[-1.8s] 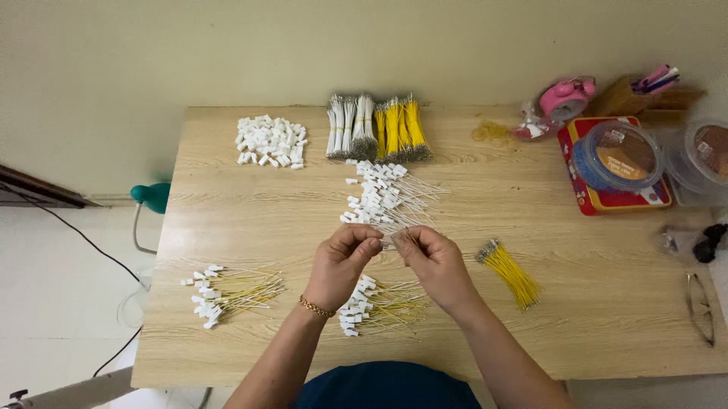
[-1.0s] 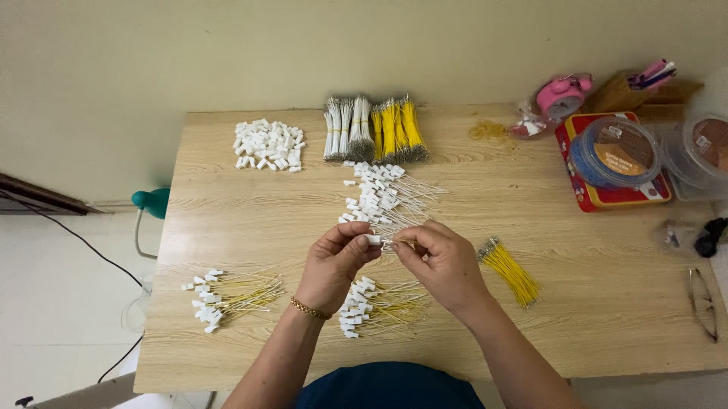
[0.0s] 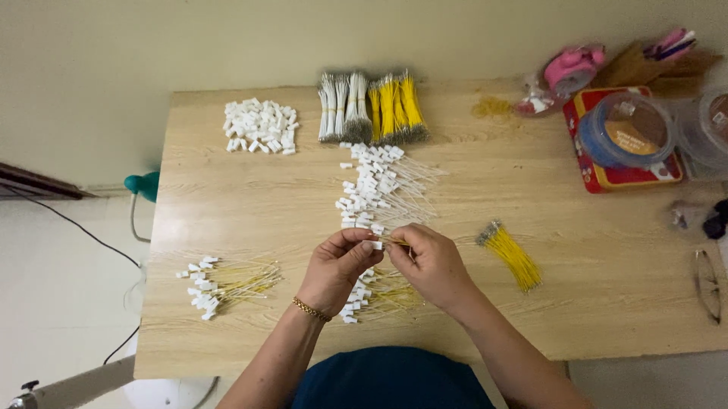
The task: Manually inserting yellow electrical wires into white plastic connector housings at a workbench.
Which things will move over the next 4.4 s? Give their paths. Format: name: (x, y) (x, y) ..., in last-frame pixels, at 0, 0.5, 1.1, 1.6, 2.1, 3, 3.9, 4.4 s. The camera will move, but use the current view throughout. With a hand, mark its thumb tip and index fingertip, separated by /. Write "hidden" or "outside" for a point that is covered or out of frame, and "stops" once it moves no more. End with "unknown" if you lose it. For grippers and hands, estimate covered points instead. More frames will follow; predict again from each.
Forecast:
white connector with wire: (377, 244) (367, 260) (363, 266) hidden hidden hidden hidden hidden
white connector with wire: hidden (346, 239) (344, 238) (358, 239) (361, 245) (364, 253) (373, 252) (373, 252)
white connector with wire: hidden hidden hidden hidden hidden hidden (347, 234) (368, 241)
few yellow wires: (396, 241) (401, 237) (405, 233) (395, 245) (388, 253) (379, 251) (397, 236) (395, 249)
left hand: (369, 244)/(368, 235) (363, 274)/(364, 264) (346, 248)/(342, 239) (359, 239)/(363, 225) (360, 244)/(363, 231) (369, 254)/(366, 247) (345, 242)/(346, 235) (364, 247)/(365, 237)
right hand: (389, 247)/(389, 247) (414, 237)/(406, 240) (402, 234)/(401, 230) (387, 251)/(381, 244) (382, 257)/(377, 253) (384, 258)/(384, 258) (391, 242)/(388, 235) (383, 252)/(377, 245)

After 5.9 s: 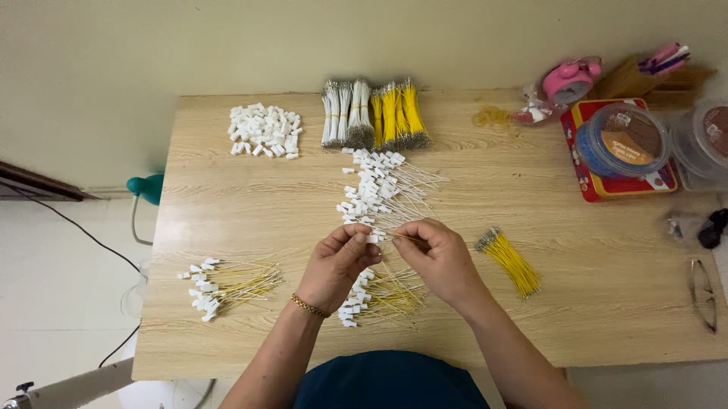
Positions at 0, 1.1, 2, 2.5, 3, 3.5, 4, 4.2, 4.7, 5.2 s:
few yellow wires: (404, 237) (397, 240) hidden hidden (401, 221) (394, 234) (394, 237) (392, 238) (393, 236) hidden
left hand: (364, 236)/(370, 232) (372, 240)/(374, 238) (364, 262)/(366, 257) (360, 239)/(362, 230) (365, 227)/(362, 211) (367, 239)/(365, 225) (365, 239)/(366, 225) (370, 240)/(371, 227) stops
right hand: (397, 245)/(394, 239) (395, 245)/(397, 248) (381, 252)/(380, 254) (385, 271)/(390, 273) (399, 228)/(394, 222) (393, 240)/(389, 235) (394, 244)/(393, 241) (395, 243)/(391, 241) (394, 241)/(398, 241) (381, 240)/(387, 240)

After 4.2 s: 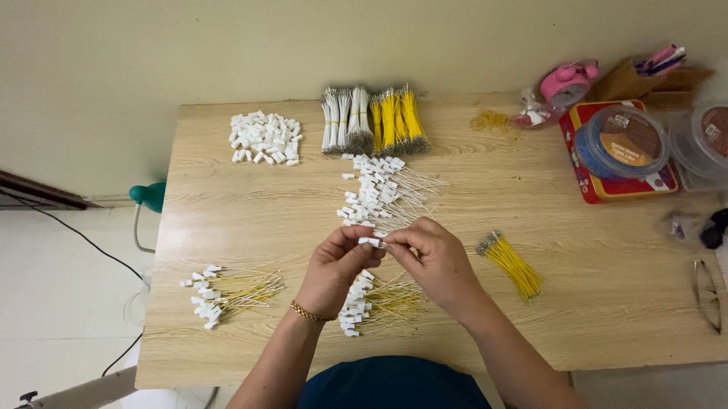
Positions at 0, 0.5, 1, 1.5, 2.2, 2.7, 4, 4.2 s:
white connector with wire: (369, 242) (374, 242) (369, 242) (364, 261) hidden hidden hidden hidden
bunch of connectors with yellow and white wires: (374, 302) (374, 302) (374, 302) (368, 290) (373, 280) (239, 245) hidden hidden
left hand: (368, 245)/(369, 232) (373, 244)/(374, 233) (370, 243)/(371, 236) (347, 275)/(353, 265) (201, 278)/(184, 273) (196, 275)/(184, 260) (344, 279)/(346, 256) (351, 278)/(351, 256)
right hand: (392, 248)/(388, 246) (392, 246)/(396, 246) (380, 245)/(385, 245) (387, 317)/(378, 266) (381, 294)/(385, 278) (248, 253)/(250, 243) (498, 238)/(502, 238) (494, 244)/(492, 242)

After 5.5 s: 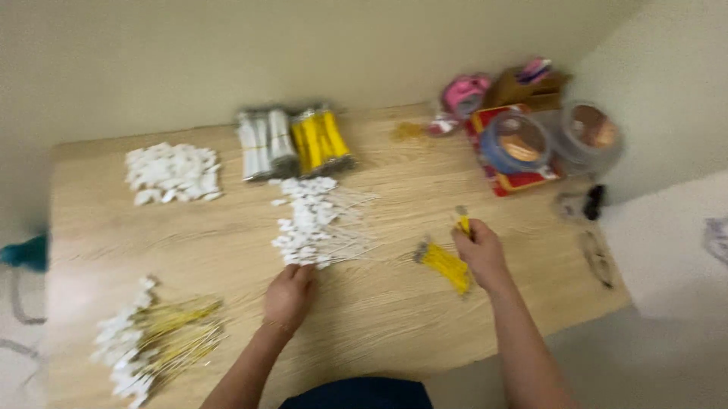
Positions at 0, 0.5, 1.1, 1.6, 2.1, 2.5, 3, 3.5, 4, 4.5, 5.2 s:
small bunch of yellow wires: (464, 226) (401, 259) (399, 244) (369, 254) (359, 293) (359, 298) (352, 289) (338, 292) (367, 257) (383, 249) (360, 255)
white connector with wire: hidden hidden hidden (306, 256) (313, 292) (314, 295) (316, 296) (322, 295) (313, 308) stops
white connector with wire: hidden hidden hidden hidden hidden hidden hidden hidden hidden (280, 224) (299, 255)
left hand: (311, 283)/(311, 272) (316, 230)/(316, 220) (326, 223)/(327, 217) (295, 259)/(306, 251) (292, 291)/(308, 286) (290, 297)/(310, 291) (297, 291)/(312, 290) (307, 291)/(313, 299) (311, 303)/(312, 306) (277, 233)/(279, 217) (305, 265)/(304, 248)
right hand: (455, 233)/(456, 231) (395, 259)/(392, 273) (385, 250)/(383, 255) (357, 265)/(356, 266) (343, 313)/(339, 303) (340, 314)/(340, 307) (344, 303)/(338, 297) (335, 306)/(335, 295) (370, 264)/(363, 262) (375, 261)/(375, 257) (348, 268)/(351, 268)

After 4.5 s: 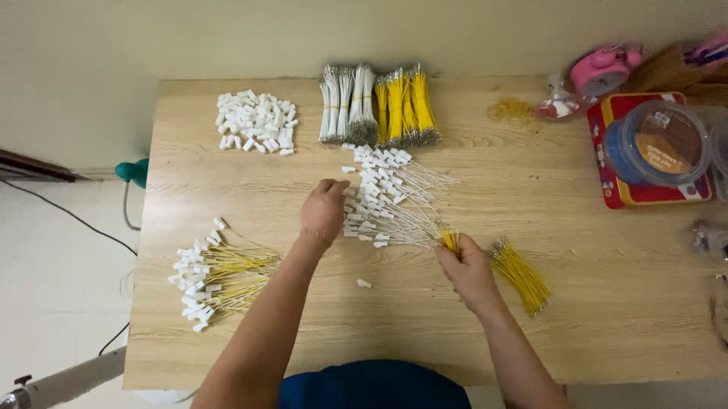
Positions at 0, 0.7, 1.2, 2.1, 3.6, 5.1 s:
small bunch of yellow wires: (450, 242) (426, 246) (410, 278) (413, 280) (394, 277) (420, 246)
white connector with wire: (347, 191) (360, 237) (361, 300) (367, 300) (371, 297) (392, 338)
left hand: (342, 199)/(348, 184) (365, 240)/(367, 223) (368, 277)/(373, 271) (356, 271)/(363, 257) (365, 266)/(362, 272) (344, 225)/(349, 211)
right hand: (439, 253)/(440, 249) (410, 256)/(413, 257) (397, 288)/(392, 292) (392, 293)/(395, 285) (388, 291)/(390, 282) (410, 253)/(406, 250)

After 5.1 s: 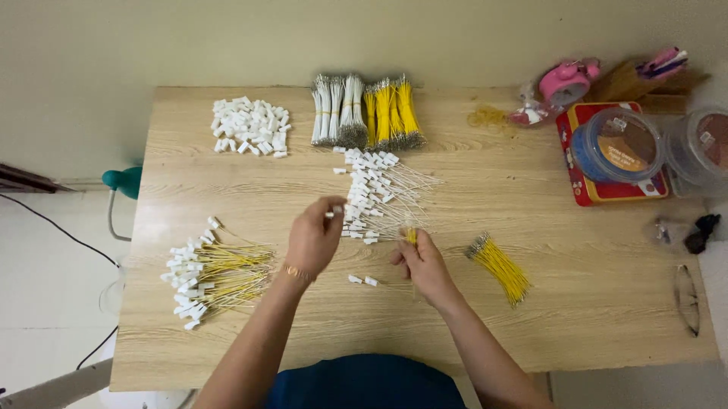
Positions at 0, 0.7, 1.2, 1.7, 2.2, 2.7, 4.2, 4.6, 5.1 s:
small bunch of yellow wires: (411, 236) (390, 255) (399, 253) (402, 255) (401, 257) (396, 253) (379, 263) (406, 250) (406, 236)
white connector with wire: (332, 212) (371, 248) (372, 253) (363, 250) (367, 255) (370, 256) (366, 259) (365, 265) (365, 277)
left hand: (340, 216)/(345, 203) (366, 252)/(368, 246) (366, 255)/(373, 246) (354, 249)/(356, 234) (357, 253)/(357, 241) (360, 256)/(359, 245) (358, 234)/(358, 225) (371, 238)/(369, 230) (358, 232)/(358, 221)
right hand: (401, 242)/(397, 240) (386, 260)/(383, 268) (380, 262)/(383, 264) (385, 261)/(383, 262) (384, 265)/(392, 274) (387, 262)/(387, 264) (377, 271)/(379, 259) (400, 262)/(402, 260) (388, 245)/(386, 240)

